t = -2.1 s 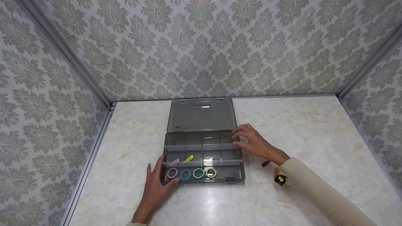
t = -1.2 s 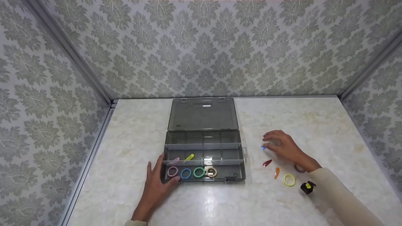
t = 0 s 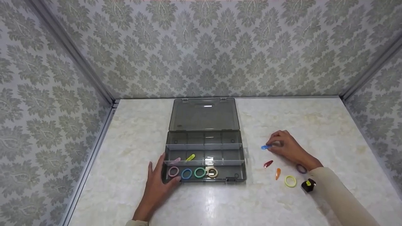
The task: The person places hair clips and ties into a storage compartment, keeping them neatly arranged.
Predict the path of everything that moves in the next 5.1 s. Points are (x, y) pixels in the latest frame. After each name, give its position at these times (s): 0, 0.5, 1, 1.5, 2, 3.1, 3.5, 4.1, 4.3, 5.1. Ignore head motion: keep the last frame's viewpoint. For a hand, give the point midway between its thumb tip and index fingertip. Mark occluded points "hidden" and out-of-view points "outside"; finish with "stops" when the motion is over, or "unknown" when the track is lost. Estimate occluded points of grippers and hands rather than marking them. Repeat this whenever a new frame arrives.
blue hair clip: (266, 147) (266, 146) (265, 143) (259, 138) (246, 139) (223, 144) (214, 147) (208, 153) (207, 154) (203, 156)
right hand: (263, 146) (264, 147) (263, 144) (258, 140) (245, 141) (222, 145) (215, 148) (206, 153) (204, 153) (201, 153)

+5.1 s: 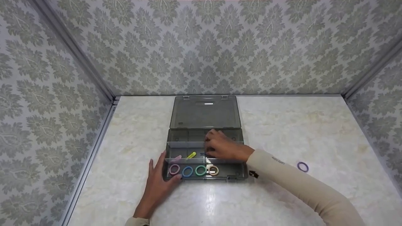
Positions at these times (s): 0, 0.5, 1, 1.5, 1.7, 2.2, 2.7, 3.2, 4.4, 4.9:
right hand: (202, 151) (205, 150) (219, 149) (230, 147) (234, 147) (248, 147) (259, 155) (266, 159) (267, 162) (266, 158)

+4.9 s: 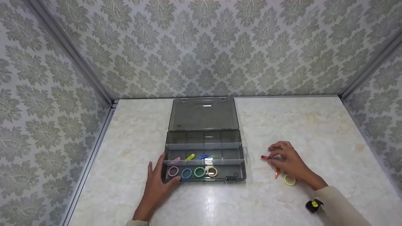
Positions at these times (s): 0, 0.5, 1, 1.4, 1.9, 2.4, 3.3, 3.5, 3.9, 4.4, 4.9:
red hair clip: (266, 158) (260, 149) (247, 147) (234, 148) (223, 151) (216, 156) (213, 158) stops
right hand: (264, 159) (259, 151) (246, 148) (233, 149) (222, 151) (215, 155) (209, 157) (212, 155) (225, 151) (248, 150) (263, 161)

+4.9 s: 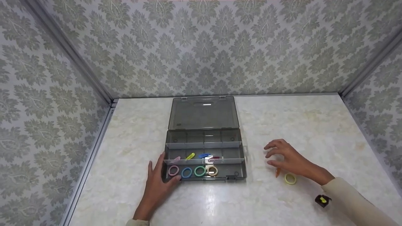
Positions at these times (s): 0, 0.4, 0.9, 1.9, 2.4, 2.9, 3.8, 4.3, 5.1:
orange hair clip: (278, 172) (278, 172) (278, 172) (273, 167) (264, 152) (250, 146) (231, 144) (224, 147) (219, 153)
right hand: (263, 160) (272, 170) (273, 170) (270, 166) (263, 153) (250, 146) (230, 144) (223, 145) (218, 150)

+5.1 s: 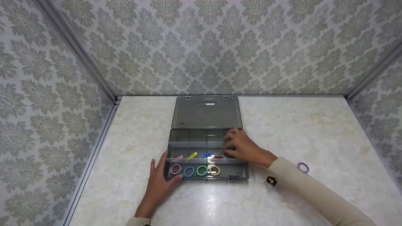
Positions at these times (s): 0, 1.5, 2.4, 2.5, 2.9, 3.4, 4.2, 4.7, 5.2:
right hand: (221, 150) (242, 147) (274, 148) (277, 149) (287, 152) (295, 156) (298, 166) (297, 166) (295, 162)

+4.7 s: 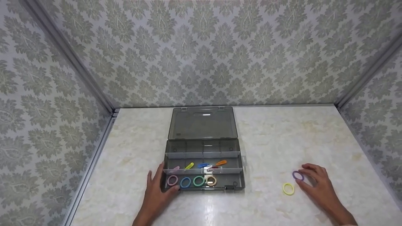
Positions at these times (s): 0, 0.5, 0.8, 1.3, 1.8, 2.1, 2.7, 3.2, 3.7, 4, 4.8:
purple hair tie: (298, 176) (294, 172) (285, 165) (266, 151) (250, 147) (243, 148) (232, 162) (228, 174) (225, 179) (222, 181) (222, 181)
right hand: (292, 175) (290, 170) (280, 164) (262, 151) (245, 147) (238, 147) (227, 162) (225, 175) (222, 179) (218, 180) (221, 177)

